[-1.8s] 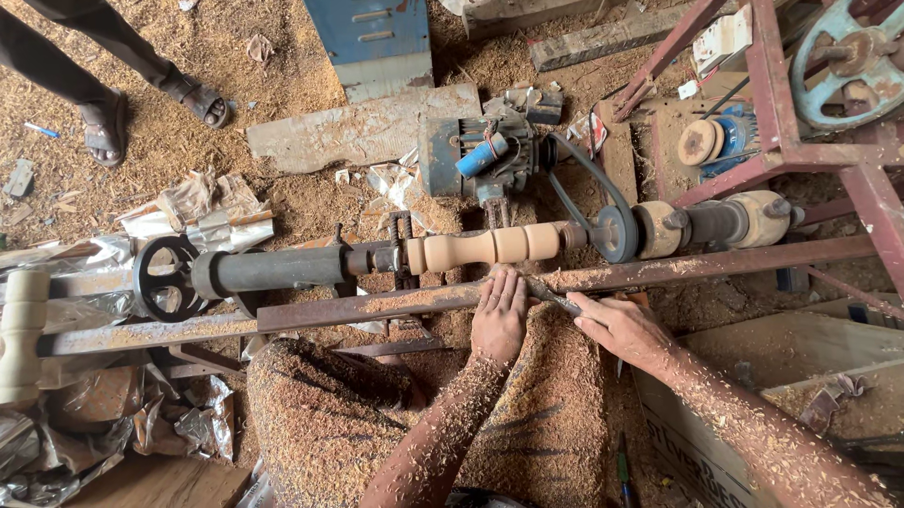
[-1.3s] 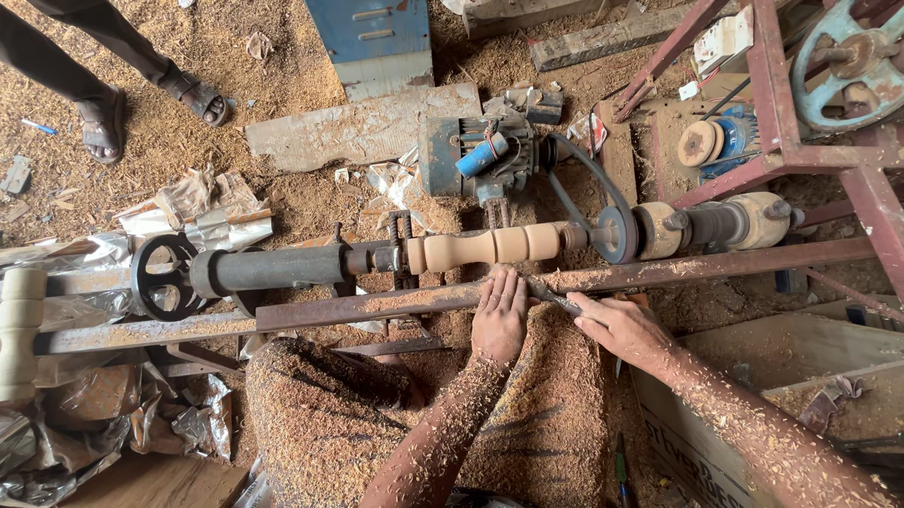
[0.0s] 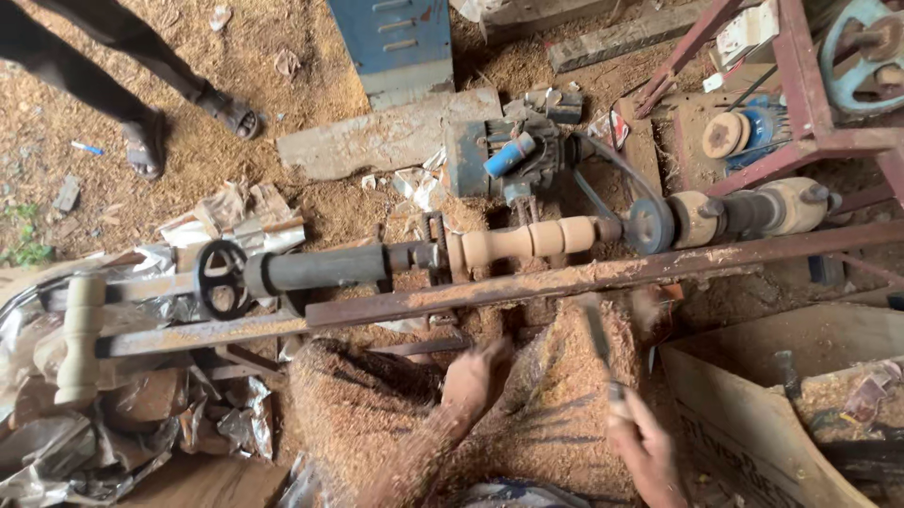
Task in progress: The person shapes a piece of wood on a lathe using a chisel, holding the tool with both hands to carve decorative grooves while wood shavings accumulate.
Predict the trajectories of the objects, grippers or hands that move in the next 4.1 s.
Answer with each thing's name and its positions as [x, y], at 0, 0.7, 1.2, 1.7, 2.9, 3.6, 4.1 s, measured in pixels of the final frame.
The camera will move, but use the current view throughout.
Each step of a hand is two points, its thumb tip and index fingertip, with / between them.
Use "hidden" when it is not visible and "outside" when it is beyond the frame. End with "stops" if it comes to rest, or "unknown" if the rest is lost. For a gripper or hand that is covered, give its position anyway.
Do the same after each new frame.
wooden-handled chisel: [609, 374] [465, 356] [429, 352] [423, 348] [432, 353] [448, 353] [469, 352]
left hand: [509, 364]/[504, 350] [452, 329]/[477, 291] [433, 329]/[458, 295] [425, 333]/[454, 296] [417, 330]/[453, 299] [433, 322]/[465, 293] [450, 333]/[473, 289]
right hand: [619, 413]/[626, 390] [450, 374]/[453, 374] [409, 366]/[411, 368] [401, 360]/[400, 368] [414, 370]/[412, 369] [434, 373]/[437, 378] [456, 374]/[462, 379]

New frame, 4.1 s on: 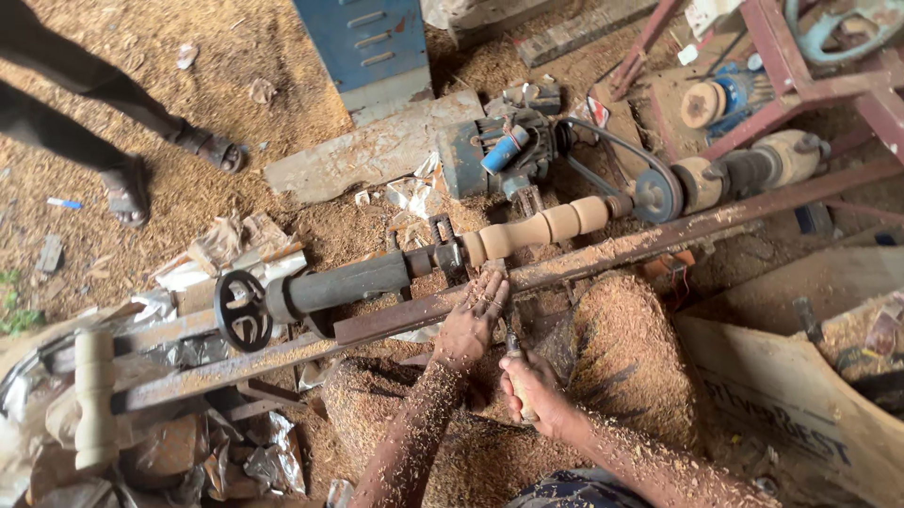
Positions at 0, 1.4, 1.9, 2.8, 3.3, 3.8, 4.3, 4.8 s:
wooden-handled chisel: [511, 341] [530, 343] [534, 343] [542, 338] [548, 338] [553, 336] [558, 334] [562, 326]
left hand: [486, 326]/[505, 279] [499, 337]/[507, 286] [497, 337]/[508, 285] [516, 341]/[512, 282] [517, 336]/[514, 282] [516, 334]/[516, 281] [521, 328]/[519, 284] [518, 325]/[518, 280]
right hand: [504, 364]/[509, 368] [534, 366]/[527, 369] [539, 366]/[533, 368] [548, 361]/[544, 366] [555, 359]/[550, 363] [562, 354]/[555, 361] [570, 350]/[563, 358] [576, 344]/[573, 352]

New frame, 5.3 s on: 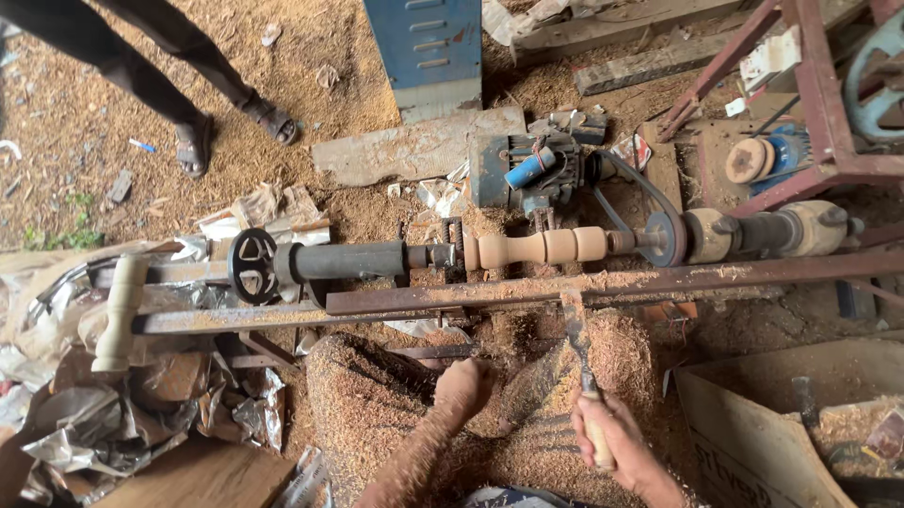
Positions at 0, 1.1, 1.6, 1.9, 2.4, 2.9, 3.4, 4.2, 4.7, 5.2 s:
wooden-handled chisel: [585, 374] [471, 336] [490, 333] [503, 329] [521, 321] [527, 317] [643, 383] outside [901, 451] [885, 449]
left hand: [498, 367]/[488, 380] [459, 310]/[476, 280] [467, 311]/[485, 279] [472, 312]/[488, 277] [484, 322]/[486, 281] [486, 320]/[486, 283] [522, 359]/[522, 351] [545, 290]/[532, 273] [544, 377]/[543, 357] [564, 397]/[571, 361]
right hand: [581, 403]/[572, 404] [472, 353]/[470, 347] [496, 351]/[494, 348] [511, 346]/[506, 339] [532, 335]/[528, 340] [540, 327]/[535, 332] [644, 403]/[620, 385] outside [826, 368]/[826, 366] [734, 452]/[740, 432]

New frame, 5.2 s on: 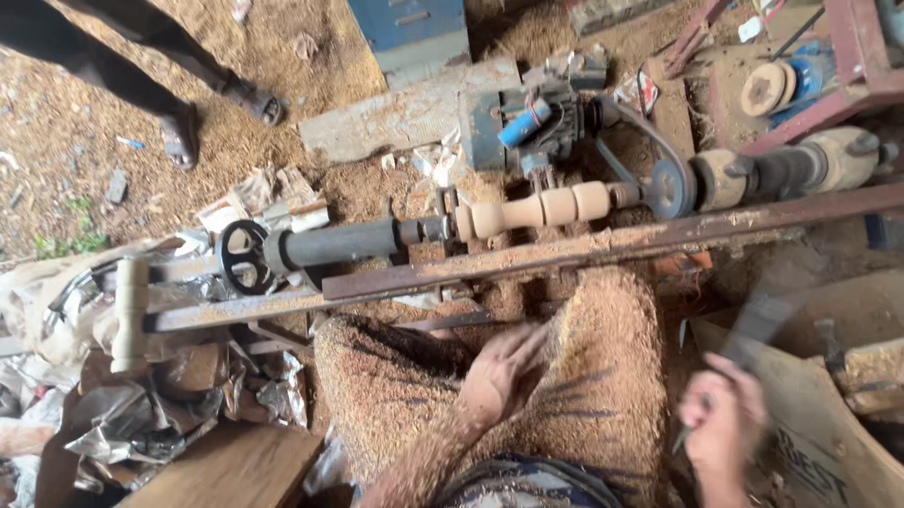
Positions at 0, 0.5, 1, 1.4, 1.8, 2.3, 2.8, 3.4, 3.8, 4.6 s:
flat all-metal chisel: [740, 346] [516, 336] [518, 331] [519, 325] [520, 327] [517, 330] [506, 326] [499, 331] [493, 333] [486, 335]
left hand: [541, 371]/[541, 333] [494, 332]/[493, 292] [502, 321]/[484, 277] [500, 314]/[476, 271] [499, 312]/[475, 269] [496, 312]/[476, 267] [492, 311]/[475, 262] [485, 312]/[473, 263] [480, 315]/[475, 261] [477, 315]/[482, 264]
right hand: [707, 384]/[710, 363] [535, 375]/[537, 337] [536, 356]/[527, 322] [539, 348]/[527, 318] [536, 347]/[525, 315] [528, 352]/[522, 319] [518, 354]/[517, 319] [506, 360]/[509, 325] [500, 364]/[505, 328] [484, 364]/[497, 330]

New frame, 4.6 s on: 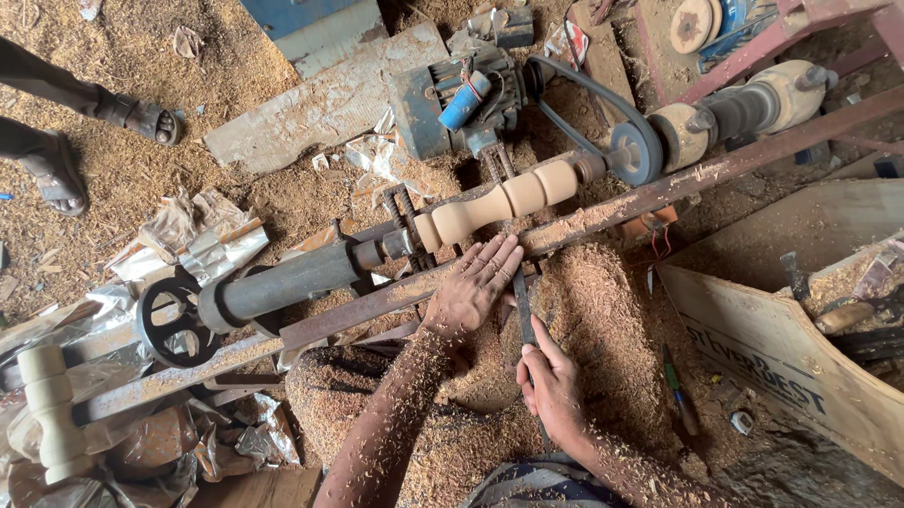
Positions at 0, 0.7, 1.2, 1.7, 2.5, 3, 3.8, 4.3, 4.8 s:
flat all-metal chisel: [525, 322] [528, 321] [536, 324] [539, 322] [546, 320] [550, 317] stops
right hand: [527, 353]/[534, 315] [533, 356]/[539, 317] [542, 357]/[545, 317] [548, 352]/[549, 313] [559, 350]/[555, 310] [565, 346]/[557, 308] stops

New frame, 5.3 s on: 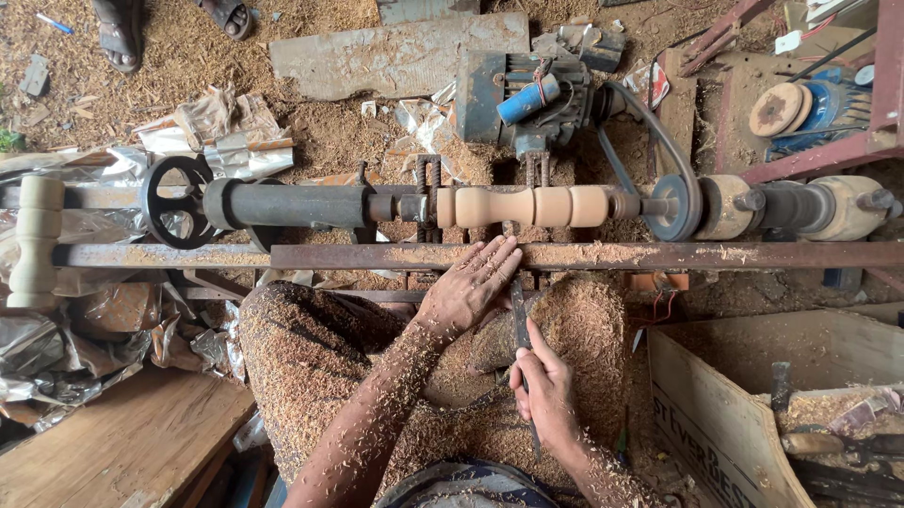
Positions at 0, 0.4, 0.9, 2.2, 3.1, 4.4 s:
flat all-metal chisel: [520, 325] [527, 328] [531, 323] [534, 323] [535, 323] [634, 407]
left hand: [513, 305]/[518, 247] [495, 294]/[516, 247] [487, 293]/[510, 245] [491, 293]/[506, 247] [486, 300]/[507, 254] [512, 196]/[503, 161]
right hand: [522, 358]/[531, 321] [531, 357]/[537, 318] [538, 353]/[541, 315] [543, 351]/[542, 314] [547, 352]/[544, 315] [624, 432]/[644, 406]

